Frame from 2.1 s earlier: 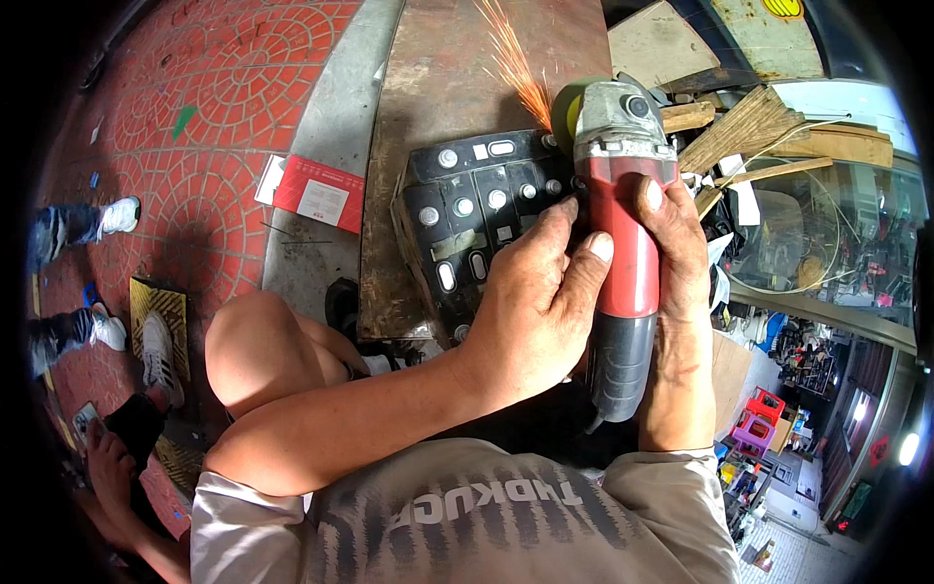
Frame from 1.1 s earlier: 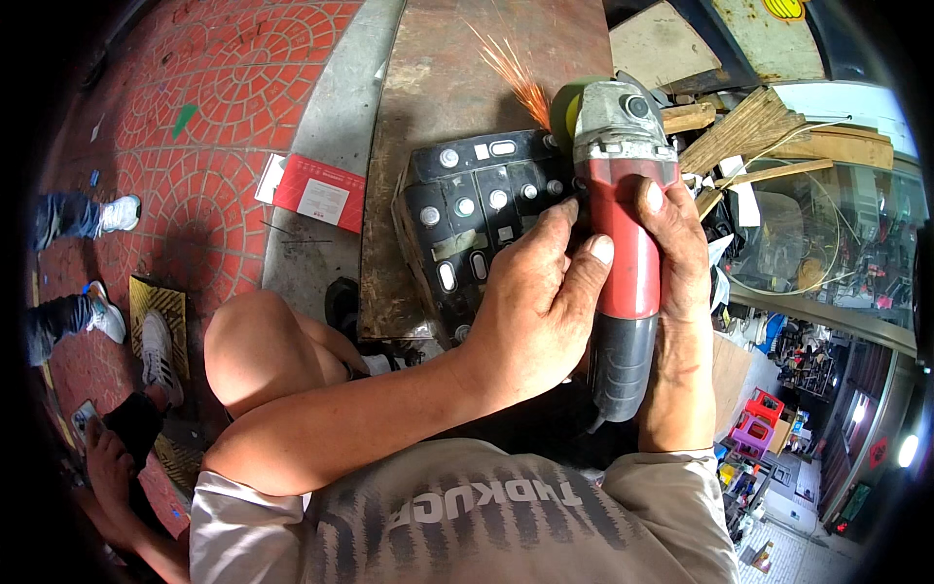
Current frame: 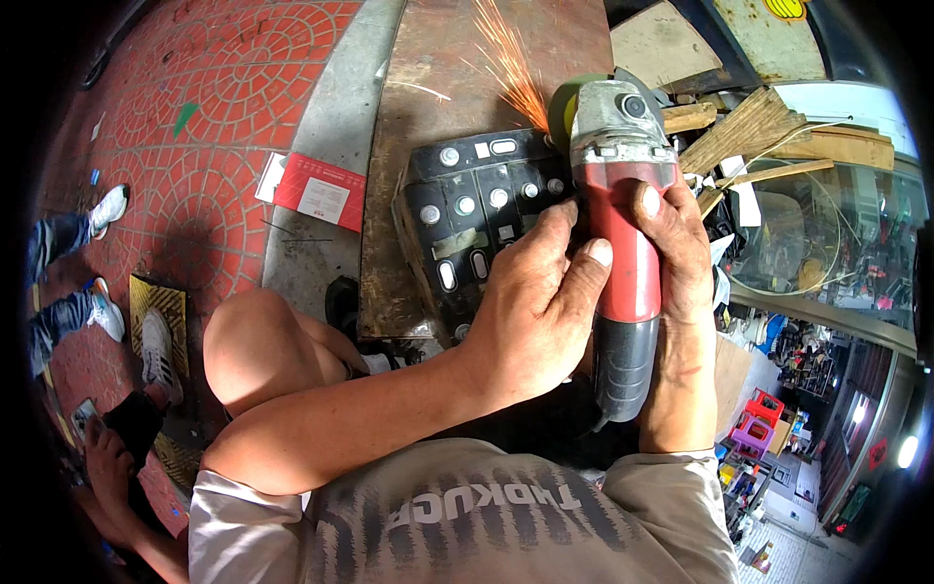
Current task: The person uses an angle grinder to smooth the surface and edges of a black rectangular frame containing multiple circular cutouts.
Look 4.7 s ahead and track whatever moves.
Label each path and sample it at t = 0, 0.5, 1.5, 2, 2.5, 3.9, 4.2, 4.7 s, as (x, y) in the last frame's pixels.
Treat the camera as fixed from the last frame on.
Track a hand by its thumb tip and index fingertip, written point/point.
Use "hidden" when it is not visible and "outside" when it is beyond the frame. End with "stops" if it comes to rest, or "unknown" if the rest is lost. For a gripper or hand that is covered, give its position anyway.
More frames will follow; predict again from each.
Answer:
red and black angle grinder: (625, 244) (627, 245) (630, 246) (628, 245) (625, 245) (631, 258) stops
left hand: (609, 245)/(609, 215) (610, 247)/(607, 218) (608, 246)/(604, 219) (610, 245)/(606, 209) (607, 246)/(606, 212) (608, 261)/(593, 243) (607, 261)/(593, 241) (607, 263)/(593, 258)
right hand: (642, 190)/(628, 117) (643, 191)/(630, 120) (644, 192)/(637, 123) (643, 189)/(633, 120) (642, 189)/(632, 119) (647, 209)/(636, 133) (645, 209)/(632, 129) (646, 214)/(638, 136)

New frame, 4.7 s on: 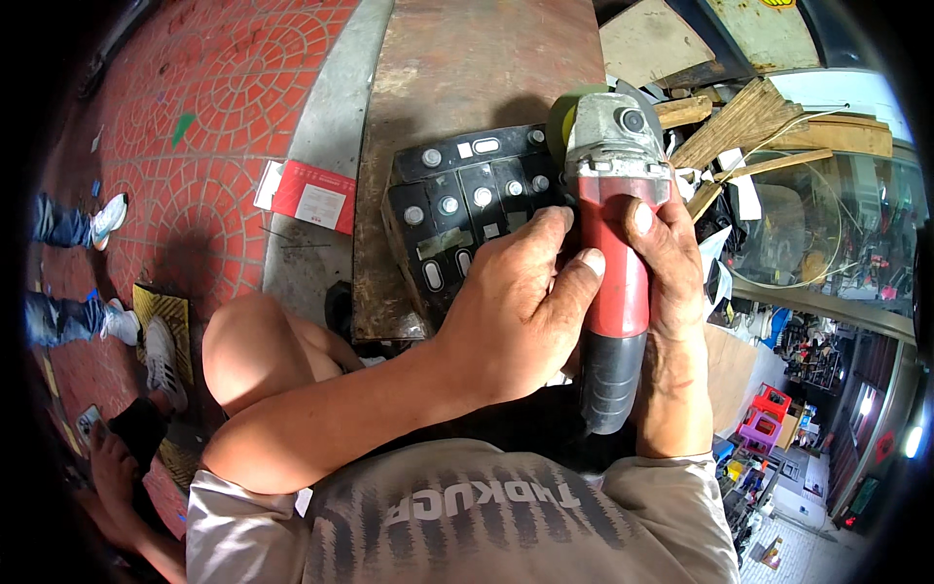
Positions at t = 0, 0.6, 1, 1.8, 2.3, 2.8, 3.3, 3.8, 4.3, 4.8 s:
left hand: (595, 259)/(581, 254) (590, 257)/(578, 248) (590, 254)/(576, 248) (589, 257)/(573, 251) (596, 254)/(575, 253) (593, 249)/(568, 254) (590, 248)/(576, 247) (590, 247)/(569, 254) (588, 246)/(575, 240) (592, 242)/(584, 227)

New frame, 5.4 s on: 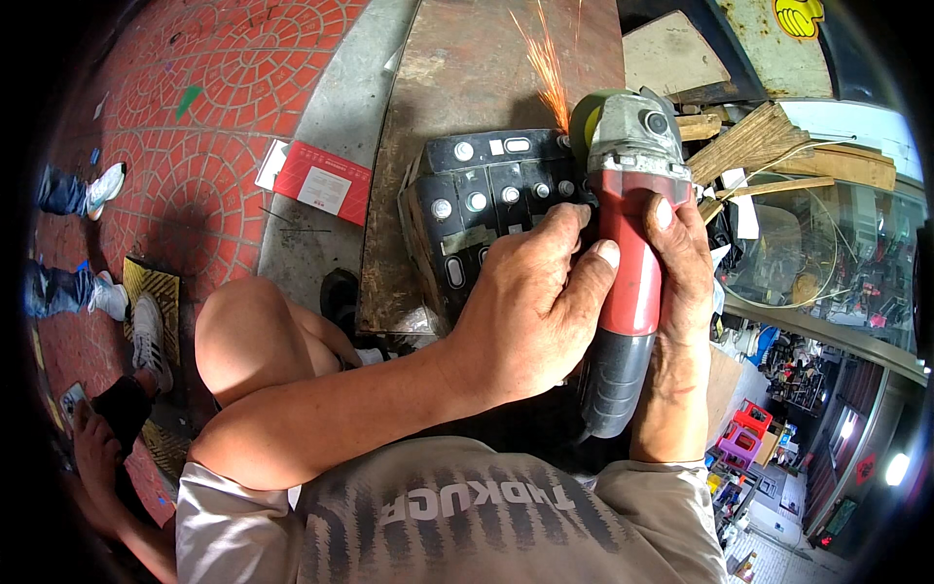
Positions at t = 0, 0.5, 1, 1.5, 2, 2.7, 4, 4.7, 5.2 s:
left hand: (611, 252)/(601, 233) (614, 256)/(606, 233) (620, 268)/(606, 212) (615, 268)/(609, 207) (621, 272)/(607, 217) (620, 272)/(608, 223) (618, 272)/(606, 228) stops

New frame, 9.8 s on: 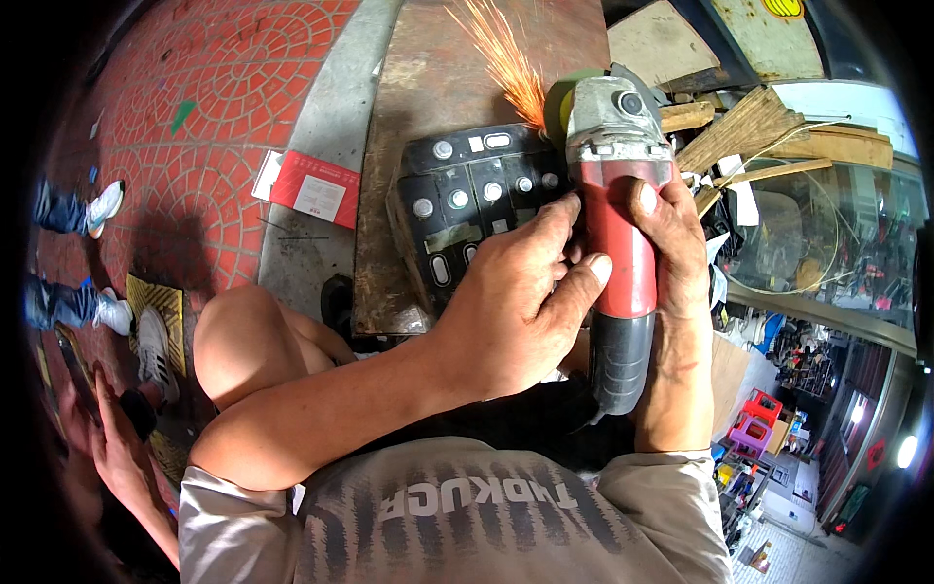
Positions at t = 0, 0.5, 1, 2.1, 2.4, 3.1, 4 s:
right hand: (637, 189)/(622, 115) (650, 194)/(629, 121) (667, 181)/(626, 146) (666, 171)/(616, 146) (664, 171)/(612, 146) (658, 179)/(624, 134) (653, 184)/(622, 128)

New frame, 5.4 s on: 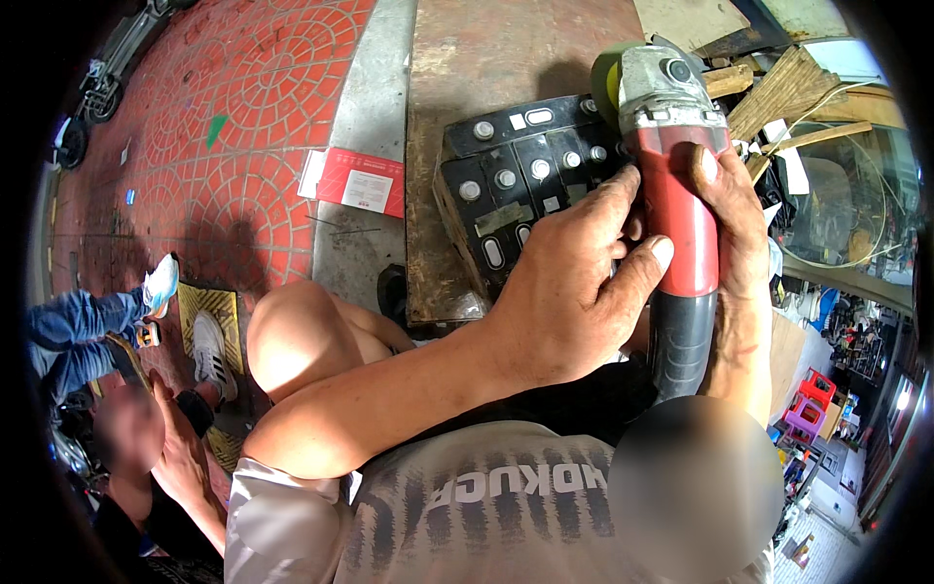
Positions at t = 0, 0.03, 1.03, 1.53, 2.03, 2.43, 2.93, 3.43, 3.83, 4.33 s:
right hand: (707, 142)/(664, 112) (706, 142)/(665, 112) (710, 172)/(674, 96) (708, 165)/(672, 94) (705, 155)/(669, 105) (700, 167)/(669, 91) (714, 146)/(668, 110) (702, 160)/(667, 91) (702, 164)/(668, 91) (703, 152)/(670, 85)

